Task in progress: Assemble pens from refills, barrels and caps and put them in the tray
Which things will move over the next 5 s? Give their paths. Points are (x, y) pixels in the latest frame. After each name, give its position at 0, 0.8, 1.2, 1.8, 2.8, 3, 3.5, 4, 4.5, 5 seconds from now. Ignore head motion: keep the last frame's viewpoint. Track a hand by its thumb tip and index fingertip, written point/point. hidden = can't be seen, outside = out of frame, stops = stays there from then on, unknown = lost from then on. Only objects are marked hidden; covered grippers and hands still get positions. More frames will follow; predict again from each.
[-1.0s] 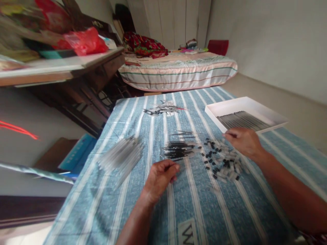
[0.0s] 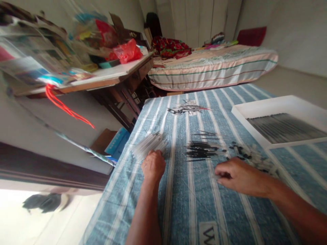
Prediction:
translucent pen barrel: hidden (187, 173) (181, 156) (183, 159) (191, 168) (194, 167) (182, 163) (187, 169) (194, 167) (206, 174)
left hand: (161, 158)/(162, 158) (196, 161)/(193, 157) (186, 157)/(184, 153) (187, 162)/(188, 159) (192, 171)/(195, 171) (195, 170)/(197, 168) (184, 153)/(183, 151) (195, 163)/(197, 154) (200, 169)/(202, 161) (209, 180)/(212, 174)
right hand: (222, 179)/(226, 185) (215, 179)/(221, 182) (207, 163)/(206, 166) (214, 156)/(213, 157) (211, 158)/(212, 164) (205, 163)/(201, 164) (214, 180)/(216, 184) (212, 170)/(209, 169) (237, 173)/(238, 177) (214, 175)/(215, 172)

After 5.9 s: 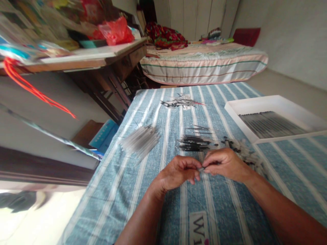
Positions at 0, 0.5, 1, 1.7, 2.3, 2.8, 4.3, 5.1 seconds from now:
translucent pen barrel: (198, 170) (198, 170) (197, 168) (199, 167) (196, 162) (184, 152) (180, 153) (181, 147)
small black-tipped pen cap: (203, 168) (202, 168) (203, 164) (202, 163) hidden hidden (166, 139) (169, 138)
left hand: (201, 177)/(204, 172) (201, 177)/(203, 172) (200, 175)/(201, 170) (201, 175)/(201, 171) (196, 167)/(197, 173) (189, 155)/(184, 160) (182, 145)/(178, 149) (187, 144)/(186, 149)
right hand: (204, 171)/(204, 170) (202, 168)/(210, 175) (203, 168)/(204, 169) (202, 162)/(212, 172) (199, 158)/(207, 169) (199, 170)/(203, 171) (195, 169)/(197, 173) (194, 159)/(196, 165)

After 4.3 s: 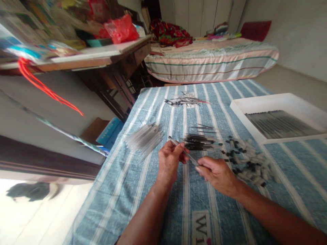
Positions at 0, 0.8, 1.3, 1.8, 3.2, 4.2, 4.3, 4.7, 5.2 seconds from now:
translucent pen barrel: (183, 151) (184, 146) (255, 118) (253, 122) hidden hidden hidden hidden hidden
small black-tipped pen cap: (170, 137) (172, 136) (245, 106) hidden hidden hidden hidden hidden hidden
translucent pen barrel: hidden hidden hidden hidden hidden (181, 149) (182, 151) (187, 154) (189, 158)
black pen refill: hidden hidden hidden hidden hidden (200, 157) (201, 155) (201, 150) (199, 153)
left hand: (185, 143)/(181, 148) (190, 143)/(189, 147) (155, 139)/(151, 139) (152, 142)/(151, 144) (154, 148)/(155, 150) (178, 157)/(184, 156) (180, 158)/(186, 157) (182, 159)/(189, 159) (186, 162)/(192, 163)
right hand: (198, 168)/(200, 172) (197, 158)/(199, 164) (263, 123)/(263, 126) (261, 127)/(264, 131) unknown

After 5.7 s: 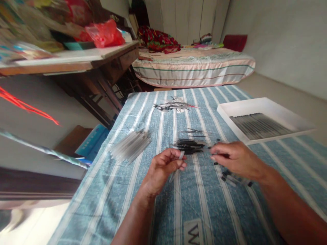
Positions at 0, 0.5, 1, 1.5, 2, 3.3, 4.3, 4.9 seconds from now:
translucent pen barrel: (178, 165) (181, 168) (193, 170) (193, 172) (194, 173) (195, 175) (196, 177) (195, 172)
small black-tipped pen cap: hidden (223, 177) (203, 161) (198, 166) (198, 170) (198, 172) hidden hidden
left hand: (183, 161)/(183, 158) (188, 165)/(186, 161) (197, 176)/(195, 173) (197, 176)/(196, 174) (197, 179)/(196, 177) (196, 181)/(198, 181) (198, 183)/(198, 183) (194, 178)/(197, 181)
right hand: (213, 157)/(211, 160) (226, 172)/(229, 178) (206, 161)/(204, 159) (200, 166)/(199, 166) (201, 172)/(200, 172) (198, 171)/(204, 180) (198, 171)/(204, 180) (195, 166)/(207, 178)

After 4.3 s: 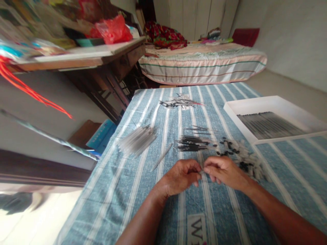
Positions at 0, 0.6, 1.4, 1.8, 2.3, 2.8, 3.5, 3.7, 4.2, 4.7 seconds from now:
translucent pen barrel: (200, 172) (199, 167) (185, 157) (186, 158) (185, 156) (188, 157) (205, 140) (244, 117) (246, 122) hidden
small black-tipped pen cap: hidden hidden hidden (171, 143) (169, 140) (175, 143) (195, 131) (235, 105) hidden hidden
left hand: (202, 178)/(202, 178) (199, 173)/(201, 176) (190, 152)/(186, 158) (183, 146)/(181, 151) (182, 146)/(181, 150) (187, 149)/(187, 154) (187, 148)/(185, 149) (168, 144)/(165, 143) (163, 146)/(160, 146) (163, 146)/(160, 148)
right hand: (203, 167)/(208, 176) (199, 162)/(212, 174) (226, 158)/(229, 162) (203, 180)/(207, 182) (202, 178)/(207, 183) (201, 175)/(207, 181) (216, 151)/(220, 158) (249, 123)/(249, 129) (253, 124)/(254, 129) (252, 125)/(255, 130)

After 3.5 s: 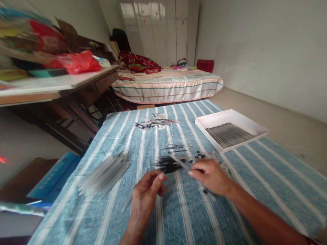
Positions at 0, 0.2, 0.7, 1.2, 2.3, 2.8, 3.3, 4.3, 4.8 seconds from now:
translucent pen barrel: (180, 163) (212, 133) (217, 136) hidden hidden hidden hidden hidden hidden
small black-tipped pen cap: (170, 154) (203, 124) hidden hidden hidden hidden hidden hidden hidden
translucent pen barrel: (128, 203) (128, 203) (128, 203) (128, 203) (140, 178) (138, 185) (139, 185) (135, 208) (134, 211)
left hand: (163, 175)/(163, 176) (145, 174)/(142, 172) (140, 177)/(137, 178) (140, 178)/(137, 179) (140, 182)/(137, 189) (141, 189)/(139, 192) (140, 189)/(141, 193) (150, 184)/(148, 186) (155, 188)/(154, 192)
right hand: (191, 171)/(197, 179) (216, 138)/(218, 142) (221, 137)/(223, 141) (221, 138)/(224, 142) (207, 130)/(204, 132) (207, 130)/(205, 132) (207, 131)/(206, 133) (190, 171)/(191, 175) (188, 176)/(188, 178)

